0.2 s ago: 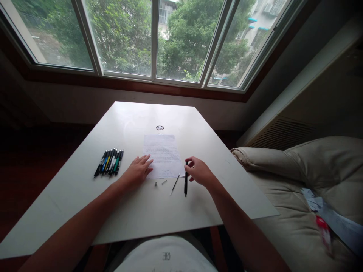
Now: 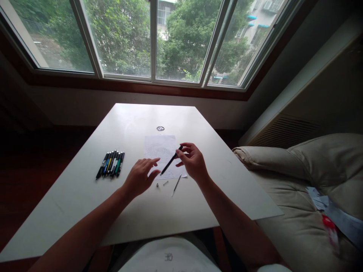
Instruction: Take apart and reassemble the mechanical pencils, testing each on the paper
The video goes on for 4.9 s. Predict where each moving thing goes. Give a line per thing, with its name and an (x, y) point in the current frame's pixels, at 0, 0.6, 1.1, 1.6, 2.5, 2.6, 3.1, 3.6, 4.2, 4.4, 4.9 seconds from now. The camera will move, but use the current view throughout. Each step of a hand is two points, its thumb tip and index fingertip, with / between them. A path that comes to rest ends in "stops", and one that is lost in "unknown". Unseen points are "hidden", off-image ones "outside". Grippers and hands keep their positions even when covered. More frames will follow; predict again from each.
black pen barrel: (171, 160) (158, 159) (150, 156) (150, 156) (158, 164) (158, 163) (158, 164) (158, 164) (153, 159) (154, 160) (156, 162)
thin pen refill: (177, 184) (177, 184) (174, 189) (180, 184) (192, 153) (193, 153) (189, 155) (182, 159) hidden hidden hidden
small metal spring: (166, 183) (166, 183) (166, 183) (166, 183) (166, 183) (166, 183) (166, 183) (166, 183) (166, 184) (166, 183) (172, 159)
left hand: (159, 170)/(160, 160) (152, 166)/(155, 160) (148, 162)/(150, 159) (148, 162)/(150, 158) (155, 169)/(156, 165) (155, 170)/(156, 165) (155, 170)/(157, 166) (155, 169)/(156, 166) (151, 165)/(152, 163) (152, 166)/(153, 163) (154, 168)/(155, 164)
right hand: (178, 151)/(181, 146) (176, 171)/(176, 171) (182, 191)/(181, 193) (174, 180)/(170, 176) (180, 155)/(177, 154) (181, 155)/(177, 154) (180, 155)/(176, 155) (172, 161)/(169, 157) (168, 183)/(167, 185) (168, 184)/(168, 185) (174, 161)/(172, 161)

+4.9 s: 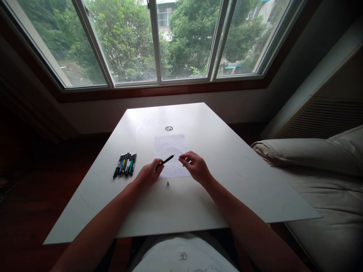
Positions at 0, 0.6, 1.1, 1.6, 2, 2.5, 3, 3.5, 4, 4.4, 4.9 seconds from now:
small metal pen tip cone: (168, 184) (168, 184) (168, 184) (168, 184) (168, 184) (168, 184) (168, 184) (168, 184) (168, 184) (171, 169) (178, 159)
right hand: (181, 159)/(179, 159) (181, 159)/(179, 158) (183, 157)/(181, 157) (182, 158)/(180, 158) (183, 157)/(181, 157) (182, 157)/(180, 158) (181, 159)/(179, 159) (177, 162)/(175, 161) (171, 177)/(170, 174) (173, 170)/(170, 170) (179, 161)/(178, 159)

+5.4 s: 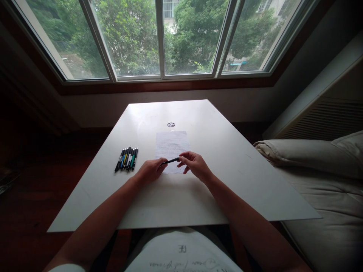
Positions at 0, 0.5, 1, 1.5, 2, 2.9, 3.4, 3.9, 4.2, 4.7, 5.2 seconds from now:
black pen barrel: (170, 161) (171, 162) (172, 162) (172, 157) (171, 156) (173, 157) (172, 157) (167, 166) (199, 153) (206, 152) (206, 153)
left hand: (166, 166)/(168, 163) (166, 166)/(168, 163) (167, 166)/(169, 162) (163, 160)/(164, 158) (162, 160)/(163, 156) (163, 161)/(165, 157) (163, 160)/(165, 158) (169, 170)/(169, 163) (170, 169)/(171, 165) (171, 171)/(174, 168) (171, 173)/(175, 170)
right hand: (180, 158)/(180, 157) (179, 159)/(179, 161) (181, 156)/(183, 166) (184, 154)/(184, 161) (184, 154)/(184, 158) (183, 154)/(183, 159) (183, 155)/(183, 161) (172, 169)/(166, 162) (207, 146)/(198, 159) (218, 139)/(206, 146) (205, 142)/(200, 146)

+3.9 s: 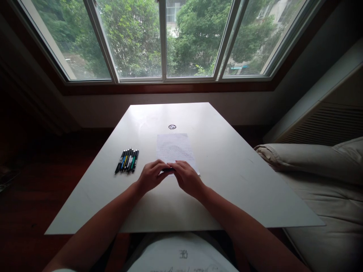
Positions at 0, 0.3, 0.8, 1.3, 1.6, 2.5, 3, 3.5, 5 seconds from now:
black pen barrel: (168, 169) (200, 157) (208, 155) (207, 157) (203, 157) (201, 159) (201, 156) (200, 156) (198, 156)
left hand: (170, 173)/(170, 166) (171, 172)/(172, 168) (172, 174)/(175, 171) stops
right hand: (173, 172)/(168, 165) (209, 149)/(200, 163) (219, 143)/(208, 150) (207, 145)/(201, 149) (204, 148)/(193, 155) (190, 157)/(188, 155) (191, 158)/(191, 157) (192, 160)/(191, 160) (190, 161)/(188, 161)

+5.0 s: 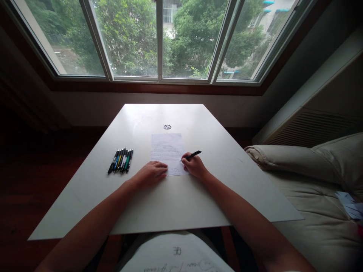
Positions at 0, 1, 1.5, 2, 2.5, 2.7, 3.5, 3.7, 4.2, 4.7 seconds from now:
black pen barrel: (192, 156) (191, 155) (192, 155) (192, 154) (192, 153) (192, 153) (201, 151) (201, 152) (194, 150) (200, 152)
right hand: (184, 160)/(182, 160) (184, 160)/(183, 161) (185, 160)/(183, 160) (184, 160)/(183, 160) (185, 159)/(184, 160) (185, 159)/(184, 160) (194, 151)/(192, 150) (200, 150)/(198, 143) (194, 151)/(190, 151) (199, 151)/(197, 148)

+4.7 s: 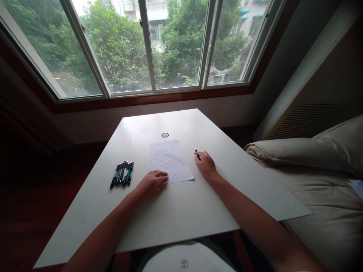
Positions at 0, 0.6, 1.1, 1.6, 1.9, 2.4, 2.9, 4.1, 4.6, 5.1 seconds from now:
dark blue pen: (131, 173) (131, 172) (136, 171) (170, 173) (176, 178) (180, 167) (178, 166) (173, 169) stops
left hand: (166, 183)/(171, 179) (134, 166)/(131, 166) (138, 169)/(134, 172) (167, 178)/(165, 179) (168, 181)/(169, 180) (166, 178)/(166, 173) (165, 177)/(165, 179) (162, 175)/(161, 178) (161, 176)/(157, 184) (161, 174)/(160, 176)
right hand: (197, 156)/(195, 153) (197, 156)/(195, 154) (193, 156)/(189, 153) (172, 180)/(166, 168) (173, 181)/(169, 167) (175, 167)/(174, 168) (175, 169)/(173, 169) (180, 163)/(178, 167) (178, 175)/(179, 175) (178, 173)/(173, 170)

